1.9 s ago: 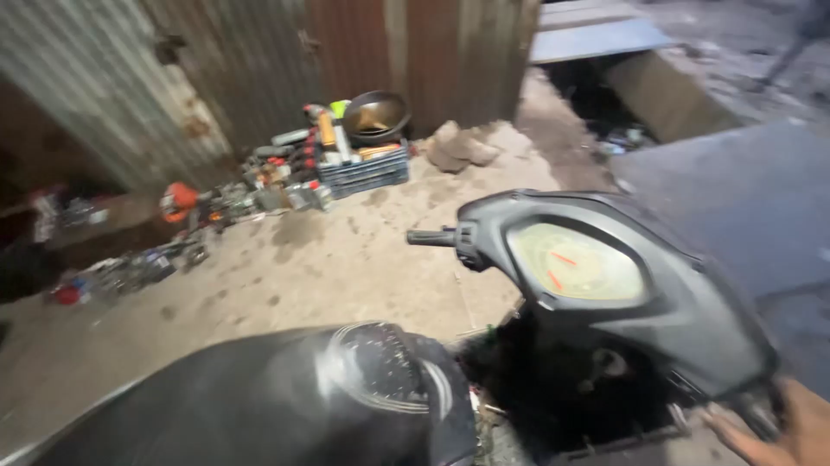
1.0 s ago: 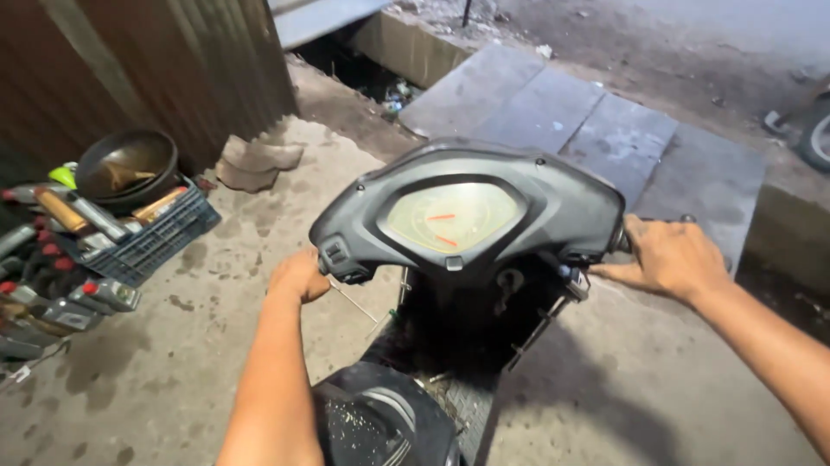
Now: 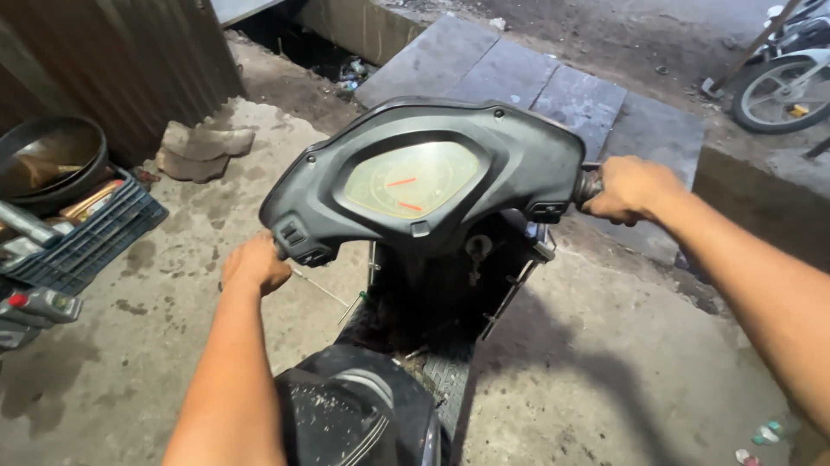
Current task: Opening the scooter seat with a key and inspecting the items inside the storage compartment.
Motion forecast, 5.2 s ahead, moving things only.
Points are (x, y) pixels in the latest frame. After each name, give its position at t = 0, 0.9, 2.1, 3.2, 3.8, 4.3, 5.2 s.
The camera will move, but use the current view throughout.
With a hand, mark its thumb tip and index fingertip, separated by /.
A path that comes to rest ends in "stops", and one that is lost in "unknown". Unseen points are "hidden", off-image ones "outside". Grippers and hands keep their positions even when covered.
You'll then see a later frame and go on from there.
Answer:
right hand: (592, 213)/(614, 215) (569, 211)/(589, 215) (589, 212)/(601, 204) (595, 213)/(611, 207) (597, 208)/(608, 198) (586, 206)/(599, 197) (590, 206)/(601, 198)

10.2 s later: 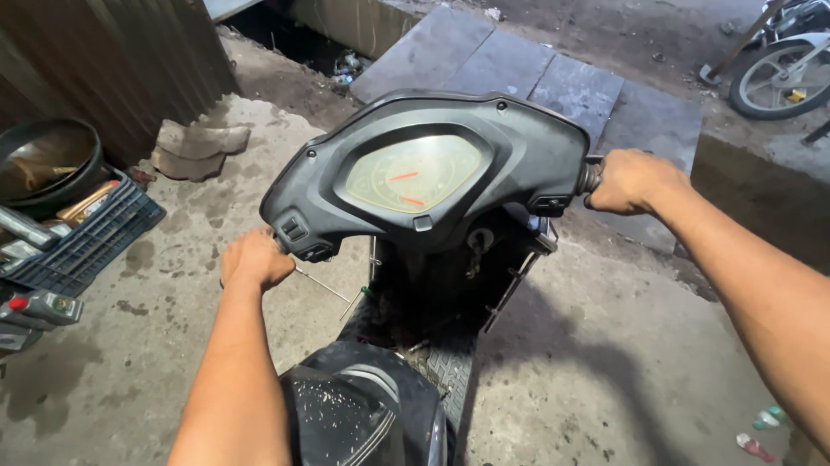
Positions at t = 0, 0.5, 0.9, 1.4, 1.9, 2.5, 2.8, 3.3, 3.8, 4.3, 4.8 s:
left hand: (279, 261)/(276, 240) (283, 261)/(278, 244) (285, 262)/(279, 244) (298, 252)/(281, 233) (287, 256)/(276, 240) (281, 256)/(275, 230) (282, 264)/(275, 245) (281, 265)/(274, 250) (282, 265)/(274, 244) (284, 261)/(273, 247) (284, 258)/(273, 227)

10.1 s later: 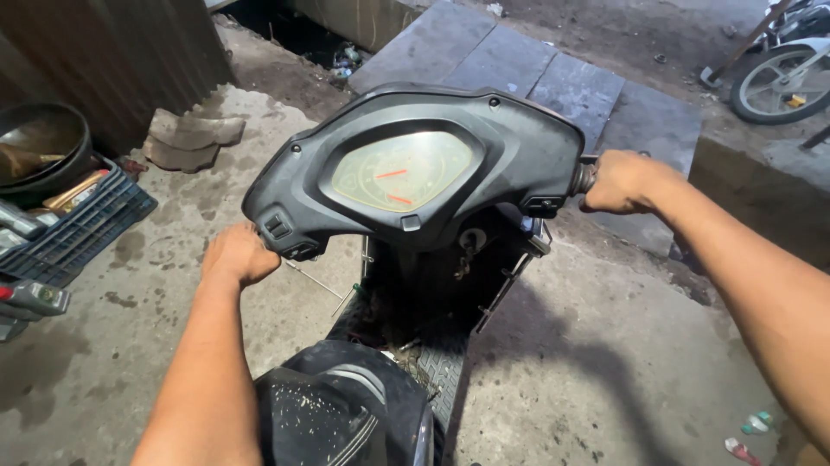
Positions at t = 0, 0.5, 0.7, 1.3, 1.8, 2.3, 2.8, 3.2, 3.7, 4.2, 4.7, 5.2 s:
left hand: (267, 251)/(261, 236) (264, 252)/(257, 230) (259, 258)/(252, 240) (306, 258)/(269, 237) (296, 266)/(275, 240) (297, 266)/(275, 243) (306, 265)/(269, 242) (307, 264)/(269, 244) (309, 263)/(272, 242) (311, 266)/(276, 242) (310, 272)/(283, 243) (281, 223)/(269, 241)
right hand: (598, 200)/(614, 192) (595, 198)/(608, 187) (589, 197)/(601, 185) (588, 191)/(597, 179) (591, 191)/(600, 178) (592, 189)/(601, 177) (594, 192)/(602, 181) stops

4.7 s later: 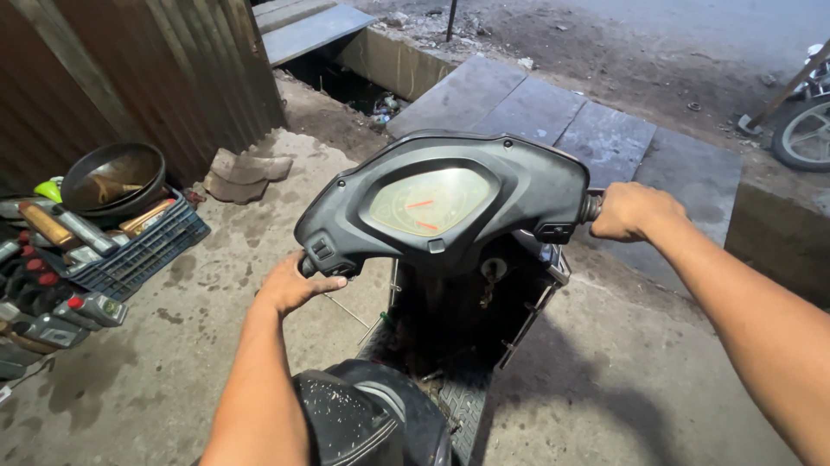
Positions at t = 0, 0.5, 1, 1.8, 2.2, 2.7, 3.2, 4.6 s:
left hand: (342, 285)/(321, 259) (321, 240)/(309, 258) (330, 252)/(300, 252) (329, 251)/(300, 252) (313, 237)/(311, 254) (320, 244)/(307, 257) (310, 236)/(307, 256) (323, 249)/(300, 251)
right hand: (606, 227)/(618, 219) (606, 227)/(617, 219) (580, 243)/(605, 203) (555, 239)/(590, 198) (553, 242)/(593, 210) (554, 243)/(598, 211) (551, 244)/(597, 216) (553, 241)/(596, 209)

